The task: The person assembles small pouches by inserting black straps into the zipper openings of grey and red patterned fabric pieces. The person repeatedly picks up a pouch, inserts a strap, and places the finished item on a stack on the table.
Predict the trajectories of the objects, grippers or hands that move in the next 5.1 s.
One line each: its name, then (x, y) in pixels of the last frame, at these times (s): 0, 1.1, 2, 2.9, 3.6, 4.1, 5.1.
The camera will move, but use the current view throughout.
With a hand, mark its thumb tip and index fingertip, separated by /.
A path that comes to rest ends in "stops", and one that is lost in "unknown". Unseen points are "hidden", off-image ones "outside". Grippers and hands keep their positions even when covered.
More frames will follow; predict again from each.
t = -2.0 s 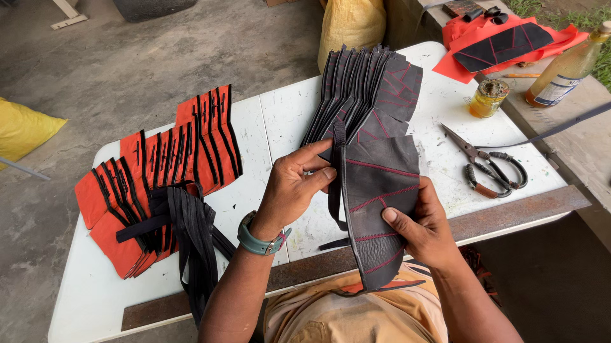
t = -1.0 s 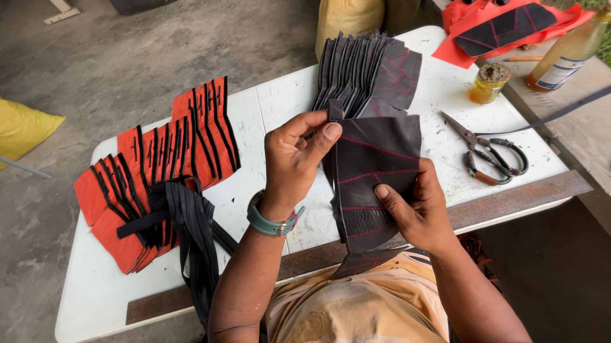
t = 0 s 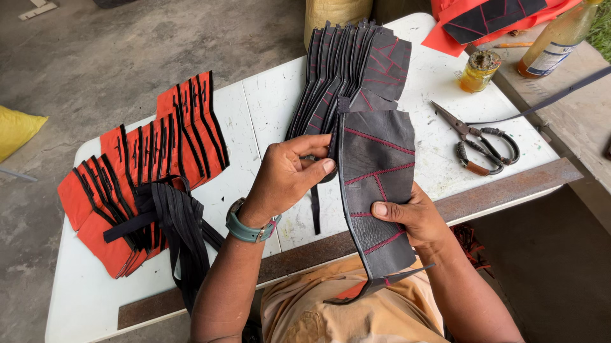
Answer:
grey leather pouch panel with red stitching: (387, 198) (399, 182) (393, 192) (391, 183) (387, 178) (393, 160) (381, 136)
black zipper strip: (343, 183) (353, 143) (347, 156) (347, 165) (341, 164) (347, 162) (343, 131)
left hand: (330, 165)/(335, 138) (351, 131)/(363, 120) (343, 168)/(350, 140) (344, 178)/(349, 152) (337, 183)/(341, 159) (340, 194)/(348, 172) (346, 158)/(342, 167)
right hand: (376, 205)/(372, 176) (386, 193)/(382, 160) (386, 195)/(388, 158) (384, 181)/(386, 151) (379, 177)/(383, 147) (387, 161)/(394, 133) (366, 217)/(374, 155)

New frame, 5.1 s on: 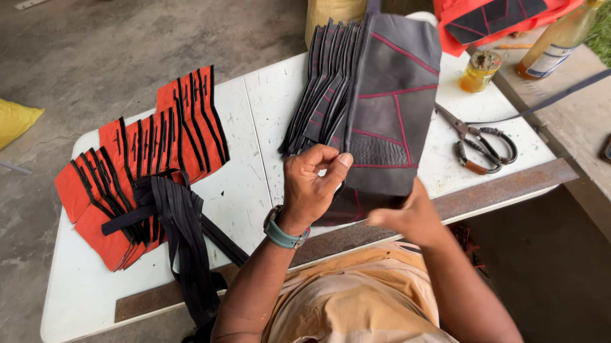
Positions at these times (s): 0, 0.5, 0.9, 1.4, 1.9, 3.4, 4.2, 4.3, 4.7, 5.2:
grey leather pouch panel with red stitching: (384, 133) (384, 153) (387, 149) (387, 150) (366, 162) (342, 185) (362, 155) (357, 160) (377, 148) (373, 162)
black zipper strip: (346, 129) (346, 144) (343, 147) (346, 150) (330, 157) (301, 183) (324, 154) (321, 159) (340, 150) (335, 164)
left hand: (348, 156)/(344, 165) (341, 173)/(347, 150) (335, 183)/(342, 165) (341, 184)/(345, 168) (336, 174)/(334, 178) (292, 93)/(296, 108) (334, 163)/(325, 185) (334, 172)/(321, 196) (339, 193)/(347, 170) (335, 192)/(339, 190)
right hand: (368, 214)/(377, 153) (375, 170)/(370, 158) (375, 168)/(373, 156) (374, 169)/(377, 156) (353, 187)/(353, 176) (340, 207)/(337, 200) (358, 178)/(359, 163) (355, 178)/(357, 162) (371, 170)/(377, 150) (361, 196)/(364, 166)

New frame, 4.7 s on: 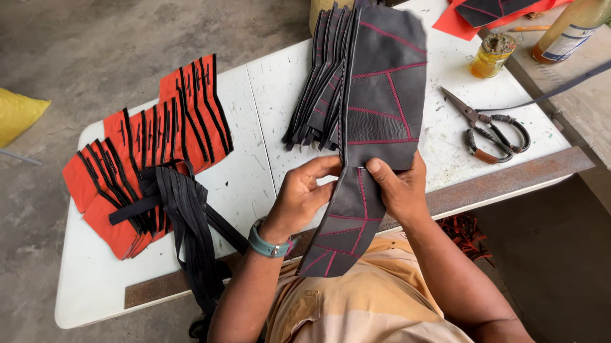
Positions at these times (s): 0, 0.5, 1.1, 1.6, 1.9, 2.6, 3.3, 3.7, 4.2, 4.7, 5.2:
grey leather pouch panel with red stitching: (380, 141) (376, 156) (370, 155) (363, 155) (365, 153) (359, 146) (350, 180) (348, 183) (344, 183) (341, 182) (340, 178)
black zipper strip: (342, 143) (336, 157) (336, 156) (328, 158) (329, 156) (327, 151) (323, 181) (321, 184) (317, 186) stops
left hand: (340, 187)/(349, 164) (336, 187)/(340, 185) (341, 182)/(348, 183) (329, 185)/(337, 188) (320, 179)/(337, 182) (337, 177)/(336, 180) (316, 192)/(322, 187) (318, 203)/(323, 188) (314, 216)/(320, 197) (314, 228)/(318, 212) (307, 239)/(311, 221)
right hand: (374, 163)/(380, 142) (363, 190)/(367, 159) (362, 177)/(363, 145) (354, 176)/(357, 138) (353, 175)/(357, 136) (351, 175)/(356, 145) (353, 208)/(345, 193) (348, 208)/(345, 179) (342, 211)/(338, 198) (340, 210)/(336, 198) (335, 207)/(335, 196)

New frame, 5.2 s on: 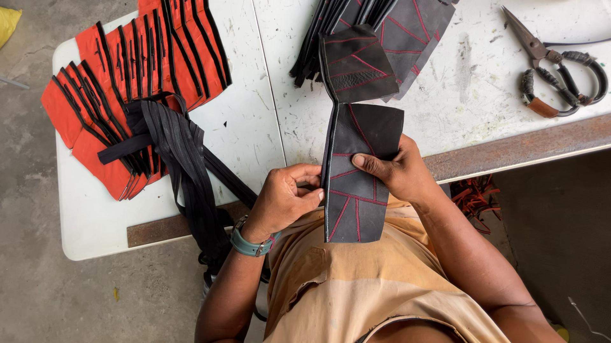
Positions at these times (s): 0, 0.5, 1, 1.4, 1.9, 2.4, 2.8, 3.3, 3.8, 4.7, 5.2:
grey leather pouch panel with red stitching: (365, 122) (366, 120) (369, 116) (375, 108) (371, 89) (367, 92) (369, 95) (367, 94) (357, 99) (432, 222) (441, 230)
black zipper strip: (331, 126) (332, 124) (336, 120) (344, 112) (339, 93) (336, 98) (336, 98) (336, 98) (330, 100) (386, 202) (499, 168)
left hand: (320, 192)/(325, 171) (321, 195)/(329, 174) (321, 201)/(330, 184) (323, 210)/(331, 195) (331, 158)/(333, 164) (326, 201)/(329, 170) (333, 203)/(327, 166) (328, 189)/(334, 197) (338, 156)/(325, 173) (377, 210)/(367, 207) (351, 209)/(345, 204)
right hand: (356, 158)/(356, 143) (357, 158)/(357, 143) (363, 151)/(361, 133) (366, 145)/(370, 130) (360, 170)/(359, 150) (358, 175)/(358, 159) (357, 173)/(357, 159) (354, 178)/(354, 168) (353, 180)/(355, 163) (391, 220)/(399, 204) (407, 230)/(401, 216)

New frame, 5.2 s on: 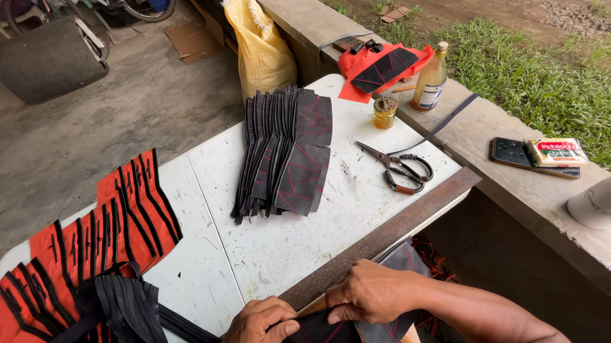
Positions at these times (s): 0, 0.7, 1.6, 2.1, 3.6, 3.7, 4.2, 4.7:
grey leather pouch panel with red stitching: (368, 319) (331, 260) (339, 239) (340, 239) (329, 247) (328, 246) (325, 248) (332, 250)
black zipper strip: (384, 255) (309, 249) (322, 226) (321, 227) (319, 230) (317, 229) (314, 232) (321, 233)
left hand: (297, 326)/(293, 324) (252, 289)/(244, 298) (265, 265)/(261, 276) (250, 269)/(259, 277) (283, 252)/(282, 254) (263, 260)/(264, 261) (241, 292)/(249, 265) (250, 277)/(254, 268)
right hand: (333, 325)/(329, 315) (318, 255)/(330, 245) (320, 234)/(330, 223) (319, 235)/(329, 223) (331, 229)/(333, 224) (331, 226)/(334, 222) (332, 229)/(335, 223) (331, 231)/(335, 225)

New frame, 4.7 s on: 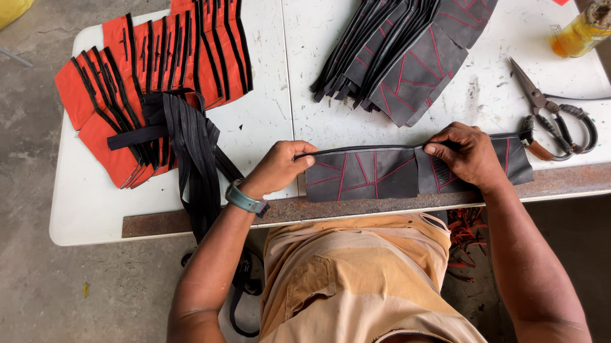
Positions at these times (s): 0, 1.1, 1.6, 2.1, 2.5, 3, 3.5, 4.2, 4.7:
grey leather pouch panel with red stitching: (417, 171) (411, 160) (410, 161) (408, 161) (410, 161) (414, 162) (413, 167) stops
left hand: (313, 159)/(319, 152) (337, 189)/(338, 166) (338, 192)/(339, 169) (336, 193)/(339, 169) (338, 191)/(341, 170) (339, 192)/(341, 174) stops
right hand: (424, 149)/(431, 144) (318, 144)/(322, 140) (311, 146)/(314, 142) (313, 148)/(316, 144) (336, 161)/(321, 144) (338, 160)/(318, 146) (331, 150)/(335, 146) (330, 151)/(331, 147) (337, 152)/(334, 144)

